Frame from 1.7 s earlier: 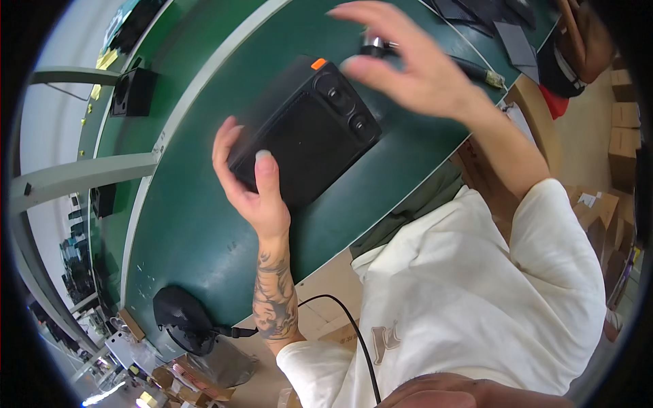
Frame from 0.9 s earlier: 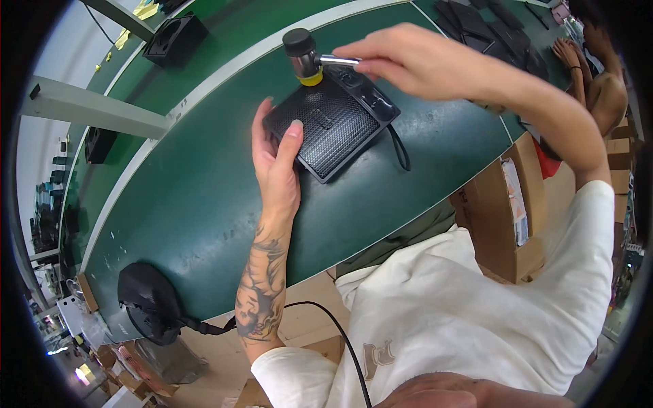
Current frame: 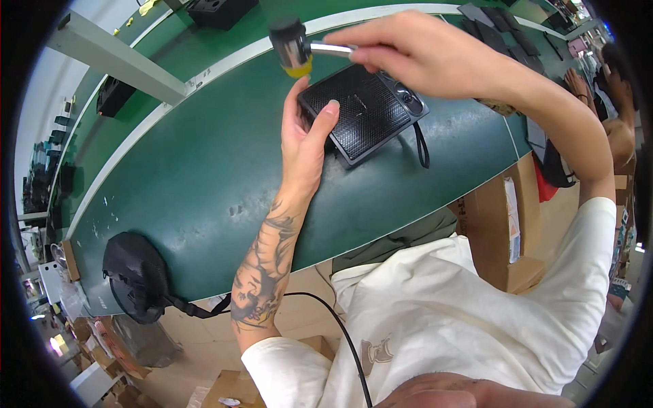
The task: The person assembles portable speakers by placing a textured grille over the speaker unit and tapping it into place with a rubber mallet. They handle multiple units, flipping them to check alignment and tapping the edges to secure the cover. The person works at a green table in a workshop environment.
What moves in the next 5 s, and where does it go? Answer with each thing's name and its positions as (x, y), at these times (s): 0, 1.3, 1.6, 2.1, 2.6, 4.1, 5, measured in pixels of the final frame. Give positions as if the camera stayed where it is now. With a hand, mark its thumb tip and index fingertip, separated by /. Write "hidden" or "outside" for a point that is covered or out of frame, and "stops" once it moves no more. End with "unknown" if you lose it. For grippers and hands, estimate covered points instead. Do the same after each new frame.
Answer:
black portable speaker: (361, 114) (369, 115) (373, 119) (369, 115) (370, 113) (339, 123) (350, 52)
yellow and black rubber mallet: (349, 51) (378, 57) (376, 87) (399, 119) (417, 126) (474, 115) (474, 115)
left hand: (333, 104)/(313, 78) (355, 124)/(293, 84) (363, 135)/(317, 81) (318, 95)/(324, 84) (316, 94)/(320, 84) (350, 155)/(326, 96) (300, 111)/(296, 92)
right hand: (361, 58)/(332, 48) (392, 65)/(355, 47) (391, 91)/(359, 77) (418, 124)/(381, 104) (438, 132)/(398, 114) (449, 149)/(446, 122) (385, 62)/(357, 2)

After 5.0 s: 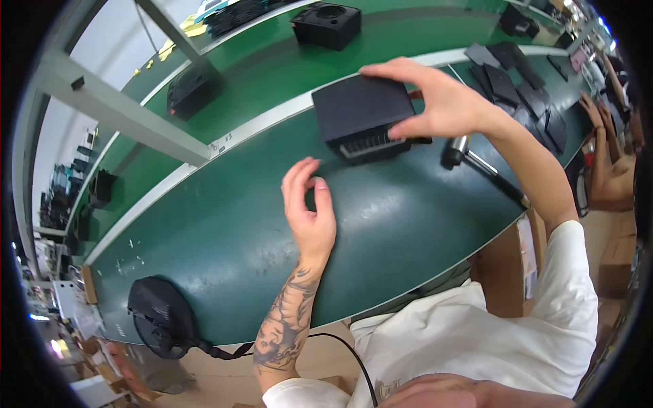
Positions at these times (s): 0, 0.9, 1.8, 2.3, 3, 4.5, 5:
black portable speaker: (364, 117) (322, 35) (322, 35) (322, 35) (322, 35) hidden hidden
black portable speaker: (328, 26) (354, 19) (344, 217) (346, 220) (373, 229) stops
black textured speaker grille: (556, 172) (556, 172) (556, 172) (543, 166) (521, 183) (377, 234) (376, 234)
left hand: (319, 182)/(315, 163) (342, 189)/(348, 181) (297, 186)/(317, 173) (301, 184)/(322, 178) (308, 231)/(281, 191) (324, 220)/(322, 188) (319, 212)/(326, 184)
right hand: (396, 136)/(368, 72) (353, 31)/outside (402, 284)/(408, 207) (531, 179)/(553, 161) (511, 162)/(494, 174) (405, 259)/(371, 231) (403, 257)/(369, 233)

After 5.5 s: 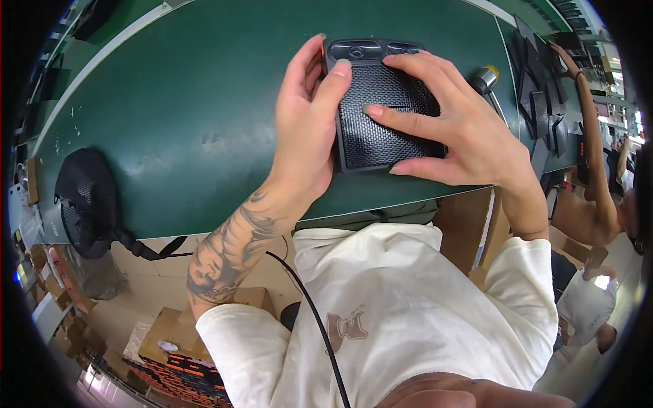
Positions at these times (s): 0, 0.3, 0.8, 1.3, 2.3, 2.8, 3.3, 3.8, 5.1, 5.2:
black portable speaker: (386, 106) (381, 108) (382, 103) (377, 96) (408, 57) (421, 69) (413, 78) (408, 82) (349, 85) (351, 86)
black textured speaker grille: (389, 116) (384, 119) (384, 119) (390, 113) (450, 87) (461, 94) (446, 85) hidden (367, 83) (371, 83)
left hand: (341, 61)/(324, 43) (333, 67)/(330, 46) (333, 57)/(333, 38) (328, 54)/(321, 37) (362, 71)/(307, 4) (381, 75)/outside (381, 79)/(322, 1) (360, 56)/(304, 3) (314, 37)/(293, 9) (317, 38)/(297, 7)
right hand: (404, 163)/(376, 113) (396, 165)/(373, 116) (385, 173)/(347, 153) (383, 160)/(351, 145) (435, 87)/(449, 40) (440, 81)/(458, 36) (445, 70)/(453, 30) (432, 52)/(420, 27) (469, 87)/(466, 57) (484, 97)/(486, 70)

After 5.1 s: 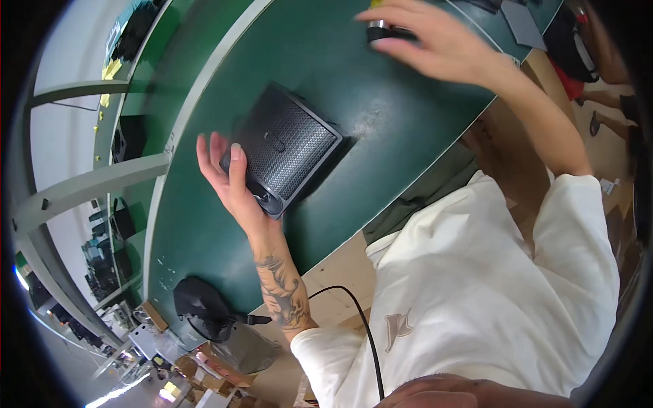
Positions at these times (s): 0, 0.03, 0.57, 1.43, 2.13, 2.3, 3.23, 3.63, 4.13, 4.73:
yellow and black rubber mallet: (408, 36) (419, 33) (295, 52) (243, 124) (302, 159) (315, 115) (397, 102) (377, 127) (334, 114) (368, 29)
black portable speaker: (284, 149) (284, 149) (298, 137) (308, 136) (302, 130) (310, 129) (302, 129) (297, 132) (301, 134) (291, 140)
black textured speaker grille: (286, 143) (286, 142) (297, 131) (303, 135) (297, 134) (304, 135) (301, 126) (296, 129) (302, 134) (293, 132)
left hand: (234, 147)/(214, 134) (236, 146)/(215, 132) (246, 138)/(234, 125) (271, 146)/(236, 121) (256, 139)/(238, 121) (257, 139)/(241, 121) (256, 139)/(240, 125) (255, 140)/(241, 126) (254, 141)/(239, 128) (243, 143)/(234, 130)
right hand: (366, 50)/(341, 27) (394, 37)/(369, 15) (314, 54)/(284, 49) (251, 117)/(239, 112) (330, 147)/(279, 153) (343, 114)/(286, 113) (413, 108)/(368, 95) (398, 131)/(350, 121) (358, 115)/(316, 108) (382, 37)/(352, 23)

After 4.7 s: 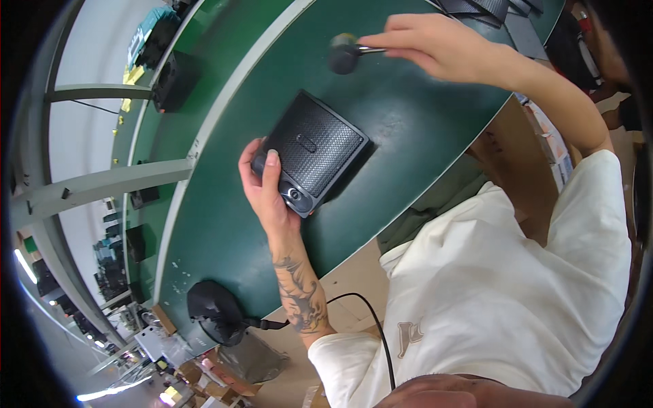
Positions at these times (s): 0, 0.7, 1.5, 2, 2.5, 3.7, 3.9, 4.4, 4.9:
yellow and black rubber mallet: (382, 49) (427, 55) stops
black portable speaker: (311, 153) (305, 155) (265, 2) outside stops
black portable speaker: (175, 82) (175, 82) (175, 82) (175, 82) (180, 71) (356, 176) (361, 175) (382, 205) (382, 205)
black textured speaker grille: (524, 37) (524, 37) hidden hidden hidden (521, 24) (540, 12) (336, 132) (313, 221)
left hand: (267, 153)/(258, 141) (317, 187)/(275, 120) (265, 165)/(269, 151) (283, 161)/(285, 150) (276, 160)/(275, 146) (301, 168)/(288, 142) (303, 167)/(290, 139) (275, 199)/(259, 159) (310, 212)/(304, 212)
right hand: (394, 56)/(367, 44) (416, 93)/(403, 82) (279, 11)/outside (212, 43)/(181, 27) (231, 45)/(172, 49) (523, 53)/(512, 6) (547, 42)/outside (390, 164)/(323, 135) (353, 233)/(319, 202)

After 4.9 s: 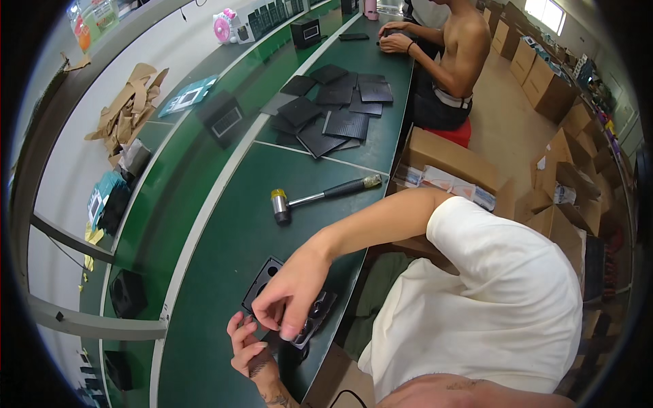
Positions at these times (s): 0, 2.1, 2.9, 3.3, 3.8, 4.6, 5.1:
black portable speaker: (289, 304) (274, 312) (278, 310) (279, 310) (283, 307) stops
black textured speaker grille: (269, 342) (281, 302) stops
left hand: (268, 340)/(264, 342) (251, 311)/(236, 288) (251, 312)/(240, 290) (252, 311)/(242, 288) (251, 308)/(244, 286) (249, 309)/(242, 286) (243, 296)/(252, 284)
right hand: (295, 337)/(270, 329) (315, 304)/(275, 305) (318, 301)/(274, 305) (321, 300)/(273, 304) (320, 300)/(274, 301) (322, 304)/(277, 301) (321, 306)/(278, 305)

